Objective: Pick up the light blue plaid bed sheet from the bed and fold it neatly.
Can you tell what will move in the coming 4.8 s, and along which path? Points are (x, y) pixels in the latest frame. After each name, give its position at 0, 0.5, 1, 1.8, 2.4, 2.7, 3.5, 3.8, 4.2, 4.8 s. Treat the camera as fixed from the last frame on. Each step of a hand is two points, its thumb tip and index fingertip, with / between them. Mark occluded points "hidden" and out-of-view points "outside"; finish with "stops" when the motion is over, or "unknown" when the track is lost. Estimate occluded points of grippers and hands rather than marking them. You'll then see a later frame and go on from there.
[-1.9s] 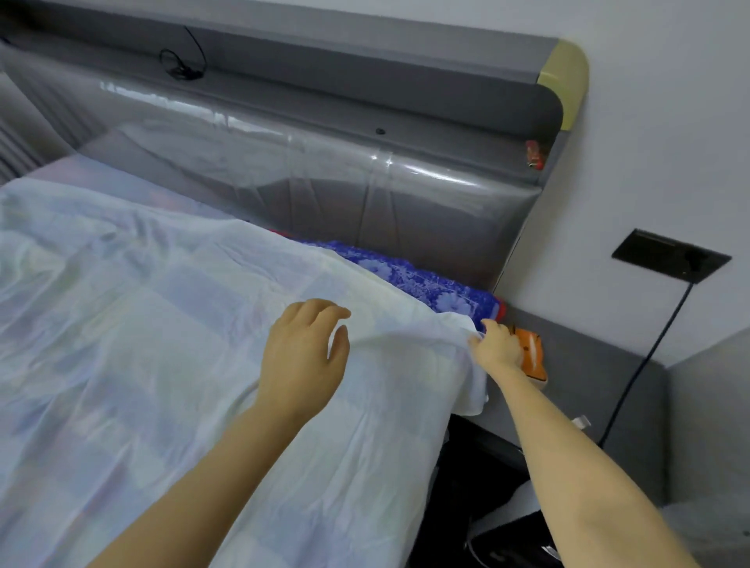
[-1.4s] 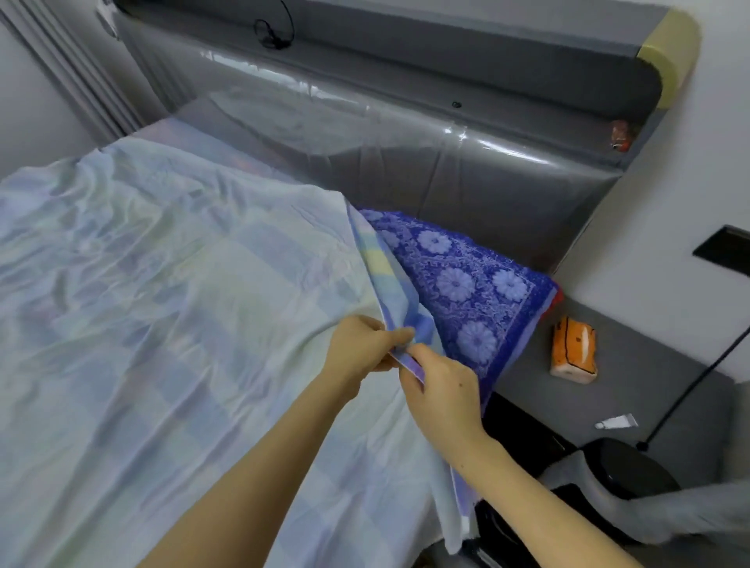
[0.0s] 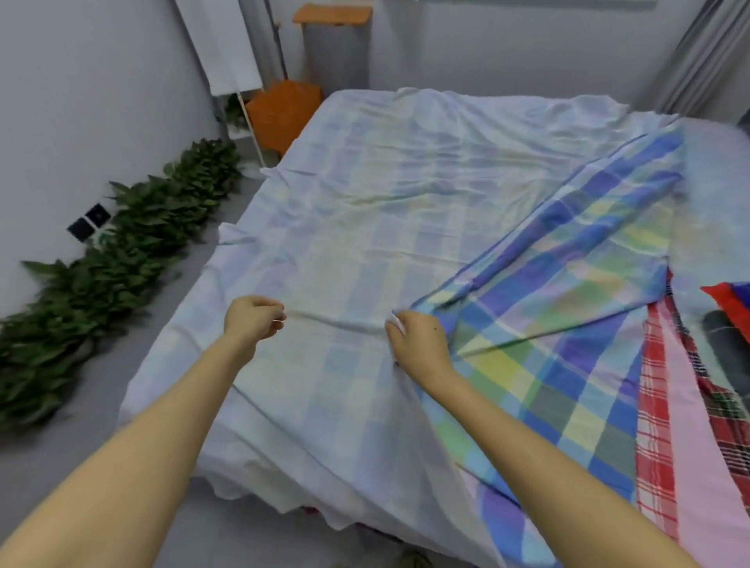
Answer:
light blue plaid bed sheet: (445, 269) (300, 276) (198, 299) (220, 347) (154, 313) (98, 275) outside outside outside outside
left hand: (277, 310)/(282, 309) (119, 349)/(119, 348) (75, 410)/(68, 417) (105, 433)/(104, 438) outside/(18, 485) (20, 346)/(13, 352) outside outside outside outside
right hand: (395, 319)/(400, 341) (238, 322)/(227, 331) (120, 375)/(106, 377) (142, 391)/(125, 389) (33, 352)/(11, 353) outside outside outside outside outside

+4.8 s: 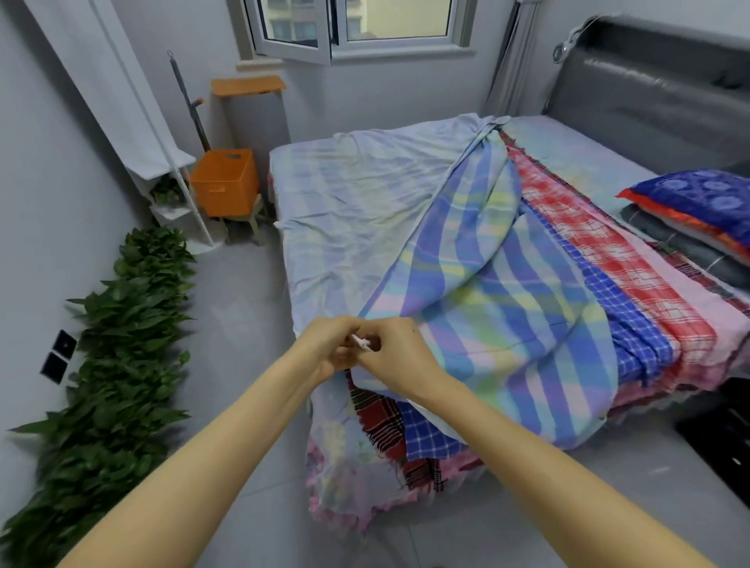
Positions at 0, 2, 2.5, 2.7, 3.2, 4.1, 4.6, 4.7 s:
light blue plaid bed sheet: (439, 263) (470, 221) (446, 218) (466, 215) (568, 181) (588, 207) (617, 185) (628, 180)
left hand: (366, 336)/(364, 337) (332, 296)/(336, 301) (527, 260)/(517, 269) (560, 234)/(557, 241) (604, 72)/(627, 71) (520, 138)/(525, 141) (614, 106)/(611, 115) (614, 104)/(613, 113)
right hand: (359, 344)/(363, 358) (619, 273)/(597, 258) (551, 262)/(535, 258) (579, 275)/(573, 270) (646, 311)/(634, 313) (720, 266)/(714, 272) (627, 224)/(617, 215) (636, 214)/(625, 205)

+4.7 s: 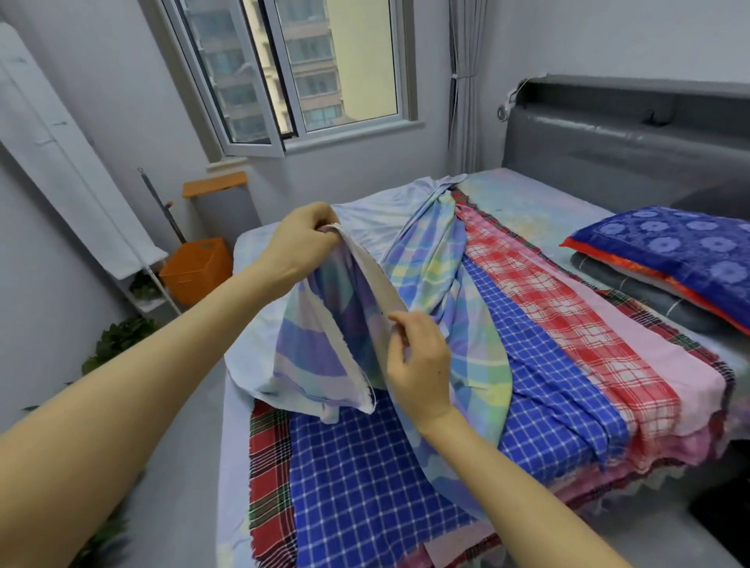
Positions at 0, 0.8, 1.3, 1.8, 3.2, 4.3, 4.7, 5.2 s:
light blue plaid bed sheet: (375, 293) (376, 297) (375, 301) (374, 301) (392, 335) (397, 372) (402, 375) (384, 375)
left hand: (328, 227)/(337, 233) (339, 224)/(348, 230) (317, 230)/(323, 232) (282, 254)/(290, 258) (384, 552)/(387, 546) (621, 455)/(617, 447) (638, 478)/(634, 469) (617, 499)/(610, 496)
right hand: (397, 326)/(389, 315) (382, 346)/(384, 361) (452, 386)/(452, 385) (459, 374)/(471, 367) (657, 422)/(647, 427) (644, 402)/(660, 423) (716, 435)/(731, 436) (743, 463)/(732, 462)

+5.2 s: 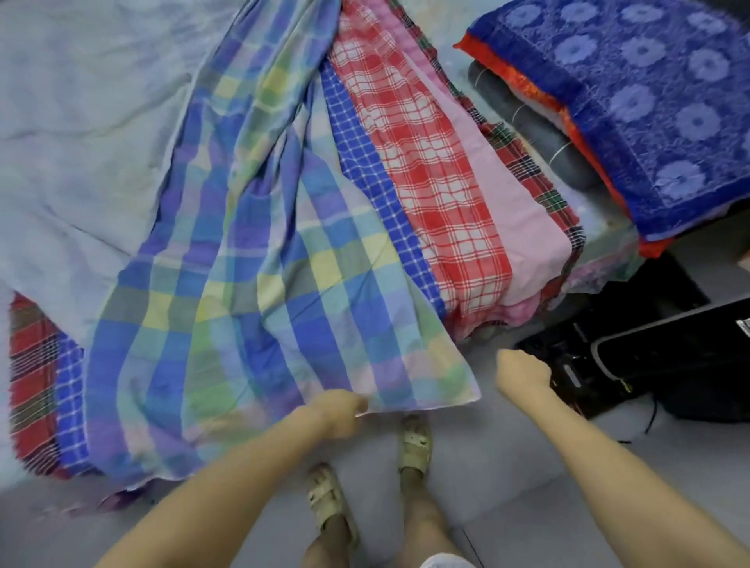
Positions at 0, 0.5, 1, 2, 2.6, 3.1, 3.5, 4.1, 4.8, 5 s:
light blue plaid bed sheet: (205, 246) (226, 197) (226, 197) (210, 223) (157, 258) (157, 284) (156, 297) (183, 292) (181, 299) (175, 296)
left hand: (360, 415)/(364, 404) (112, 393)/(125, 385) outside (68, 303)/(59, 301) outside outside outside (90, 354)/(85, 364) (78, 346)/(81, 337) (70, 327)/(67, 331)
right hand: (508, 370)/(504, 364) (250, 326)/(256, 330) (40, 404)/(62, 402) (98, 326)/(85, 330) (1, 414)/(65, 400) unknown

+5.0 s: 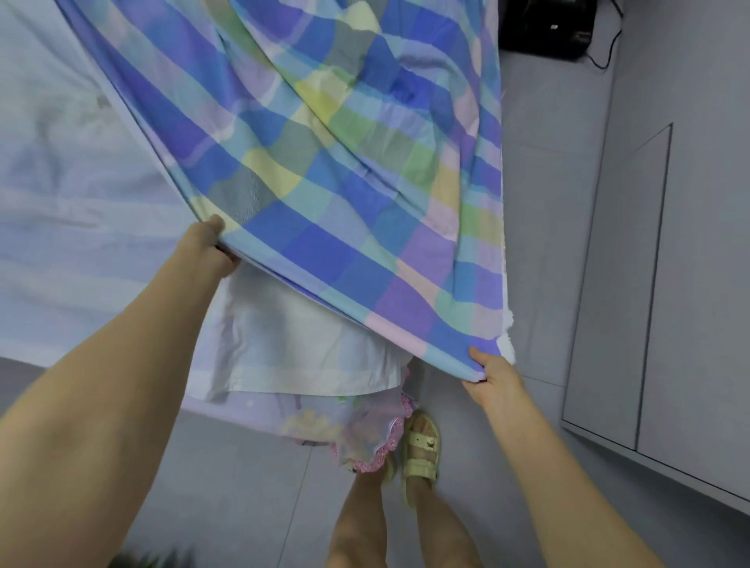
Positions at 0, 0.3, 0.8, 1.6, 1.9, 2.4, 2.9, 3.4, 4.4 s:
light blue plaid bed sheet: (258, 176) (247, 176) (177, 166) (43, 137) (43, 137) outside outside outside outside
left hand: (226, 219)/(230, 221) (154, 297)/(159, 315) (200, 360)/(197, 370) outside outside outside outside outside outside
right hand: (463, 350)/(464, 342) (466, 349)/(468, 348) (377, 324)/(391, 304) (96, 274)/(78, 278) (53, 266)/(36, 264) (13, 121)/(24, 116) outside outside outside

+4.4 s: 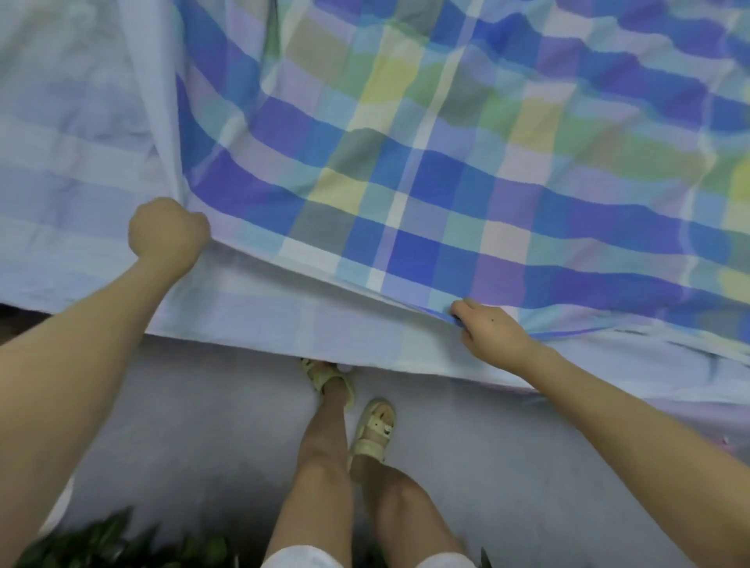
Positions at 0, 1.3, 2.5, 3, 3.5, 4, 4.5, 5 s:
light blue plaid bed sheet: (375, 176) (233, 83) (74, 7) outside (60, 32) outside outside outside
left hand: (185, 221)/(169, 226) (48, 191)/(53, 200) outside outside outside outside outside outside
right hand: (470, 324)/(461, 318) (154, 167)/(164, 176) outside outside outside outside outside outside

